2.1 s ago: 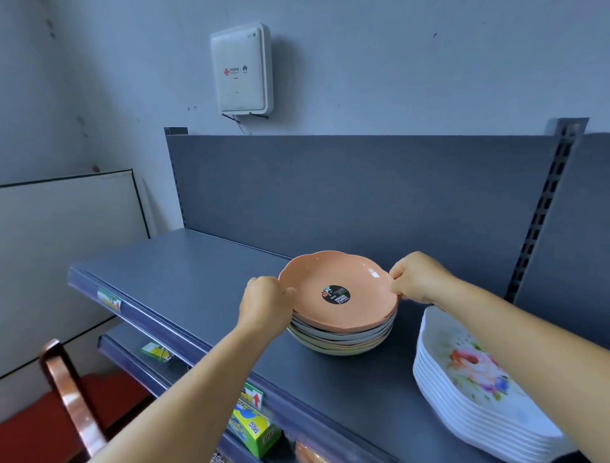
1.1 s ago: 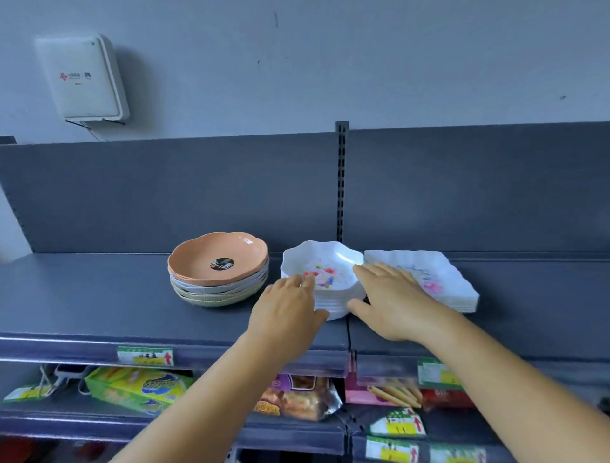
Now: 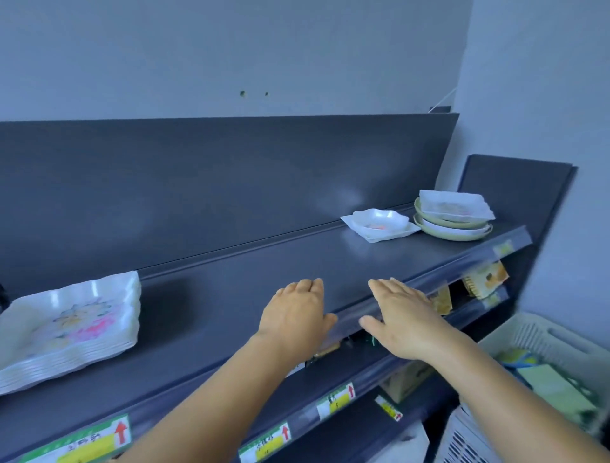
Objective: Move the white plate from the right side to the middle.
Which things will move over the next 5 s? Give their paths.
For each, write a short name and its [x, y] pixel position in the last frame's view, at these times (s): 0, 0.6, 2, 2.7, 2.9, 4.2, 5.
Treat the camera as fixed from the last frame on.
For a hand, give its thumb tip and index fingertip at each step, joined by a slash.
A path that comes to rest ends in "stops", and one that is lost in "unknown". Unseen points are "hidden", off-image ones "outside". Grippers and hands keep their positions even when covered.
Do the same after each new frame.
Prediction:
white scalloped dish with multicolored flowers: [379, 221] [379, 221] [356, 235] [323, 239] [295, 238] outside outside
white square plate with pink rose: [377, 235] [377, 235] [359, 249] [325, 260] [300, 258] [78, 325] [64, 317]
left hand: [333, 306]/[320, 277] [369, 251]/[358, 232] [338, 236]/[326, 247] [278, 254]/[284, 255] [247, 256]/[257, 255] outside outside
right hand: [358, 310]/[368, 272] [399, 257]/[409, 233] [394, 242]/[396, 250] [368, 244]/[359, 247] [343, 243]/[336, 245] [134, 312]/[129, 314] outside

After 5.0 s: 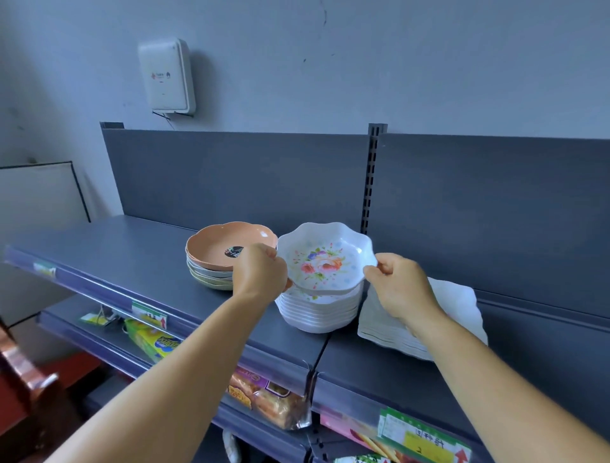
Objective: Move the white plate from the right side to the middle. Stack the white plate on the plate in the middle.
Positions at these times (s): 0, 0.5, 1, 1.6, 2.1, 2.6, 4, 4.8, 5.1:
white scalloped dish with multicolored flowers: [325, 258] [318, 272] [313, 268] [314, 273] stops
left hand: [270, 266]/[285, 266] [278, 268]/[265, 286] [288, 279]/[279, 279] [307, 286]/[307, 288] [485, 368]/[488, 329] outside outside outside outside
right hand: [369, 268]/[380, 281] [371, 272]/[374, 280] [359, 283]/[360, 293] [349, 303]/[356, 316] [513, 387]/[542, 343] outside unknown

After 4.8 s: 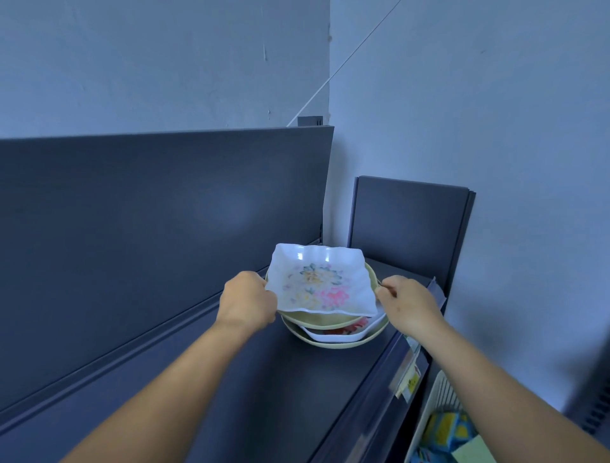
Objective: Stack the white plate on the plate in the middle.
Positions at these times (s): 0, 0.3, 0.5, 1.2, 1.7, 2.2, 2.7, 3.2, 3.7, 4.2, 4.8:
white square plate with yellow and pink flowers: [319, 281] [304, 282] [296, 285] [213, 331] outside hidden hidden hidden hidden hidden hidden
green scalloped plate: [324, 304] [309, 305] [301, 309] [282, 333] outside outside outside outside outside hidden hidden
left hand: [257, 301]/[269, 299] [243, 308]/[254, 304] [233, 314]/[247, 311] [82, 371]/[112, 362] outside unknown
right hand: [382, 286]/[389, 303] [361, 284]/[362, 294] [355, 290]/[351, 293] [329, 317]/[319, 325] outside outside unknown

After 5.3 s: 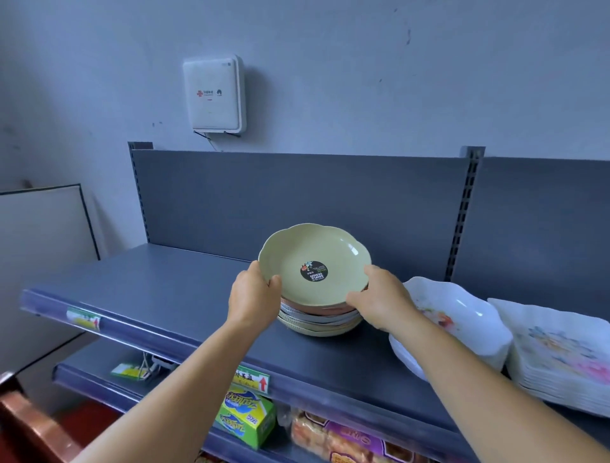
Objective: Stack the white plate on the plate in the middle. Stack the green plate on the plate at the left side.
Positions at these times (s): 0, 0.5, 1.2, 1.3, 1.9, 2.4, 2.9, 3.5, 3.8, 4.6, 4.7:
green scalloped plate: [315, 264] [320, 279] stops
left hand: [269, 275]/[267, 279] [279, 279]/[275, 297] [380, 320]/[367, 288] [418, 331]/[405, 294] outside outside outside outside outside outside outside
right hand: [353, 292]/[358, 284] [354, 292]/[367, 306] [395, 326]/[409, 320] [433, 341]/[443, 318] outside outside unknown

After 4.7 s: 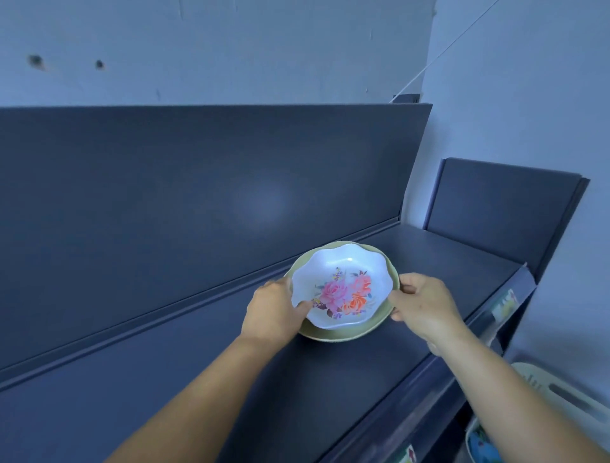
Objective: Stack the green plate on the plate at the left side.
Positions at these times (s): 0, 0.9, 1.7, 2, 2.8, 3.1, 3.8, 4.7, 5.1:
white scalloped dish with pink and orange flowers: [342, 285] outside hidden hidden hidden hidden hidden hidden hidden
green scalloped plate: [343, 298] [130, 443] outside hidden outside hidden hidden hidden hidden
left hand: [305, 298]/[293, 294] outside unknown
right hand: [393, 297]/[381, 293] outside/[166, 460] unknown

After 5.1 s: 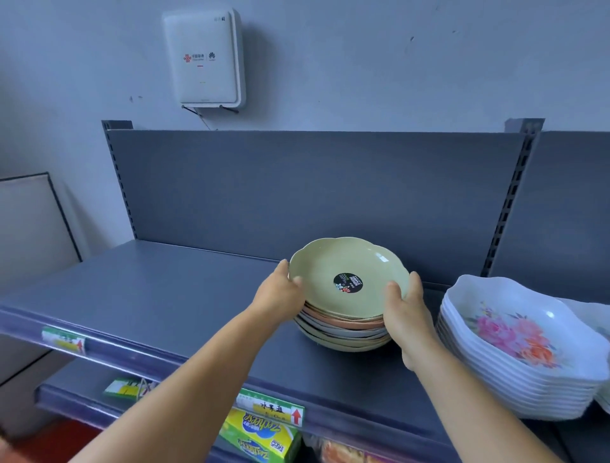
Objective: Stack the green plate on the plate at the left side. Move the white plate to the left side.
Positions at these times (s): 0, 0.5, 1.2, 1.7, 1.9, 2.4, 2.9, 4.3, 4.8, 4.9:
pink scalloped plate: [345, 323] [302, 313] [160, 288] [138, 272] [133, 271] [136, 271] [138, 272] [152, 252] stops
green scalloped plate: [346, 318] [301, 309] [156, 284] [134, 268] [130, 268] [132, 268] [133, 268] [150, 248] stops
green scalloped plate: [348, 278] [305, 269] [197, 257] [177, 246] [176, 245] [172, 245] [172, 246] [158, 230] stops
stack of pastel round plates: [345, 335] [302, 326] [164, 301] [142, 284] [141, 284] [142, 283] [147, 285] [154, 267] stops
left hand: [294, 277]/[298, 265] [246, 282]/[264, 256] [97, 261]/[116, 237] [100, 241]/[97, 231] [103, 254]/[103, 232] [99, 258]/[102, 222] [96, 257]/[96, 214] [238, 312]/[245, 257] [428, 382]/[414, 304] [466, 389]/[444, 311]
right hand: [395, 281]/[414, 266] [349, 278]/[358, 250] [183, 260]/[197, 238] [135, 249]/[155, 237] [114, 257]/[154, 236] [117, 261]/[157, 232] [112, 251]/[157, 221] [245, 312]/[287, 261] [448, 381]/[484, 311] [492, 387]/[528, 319]

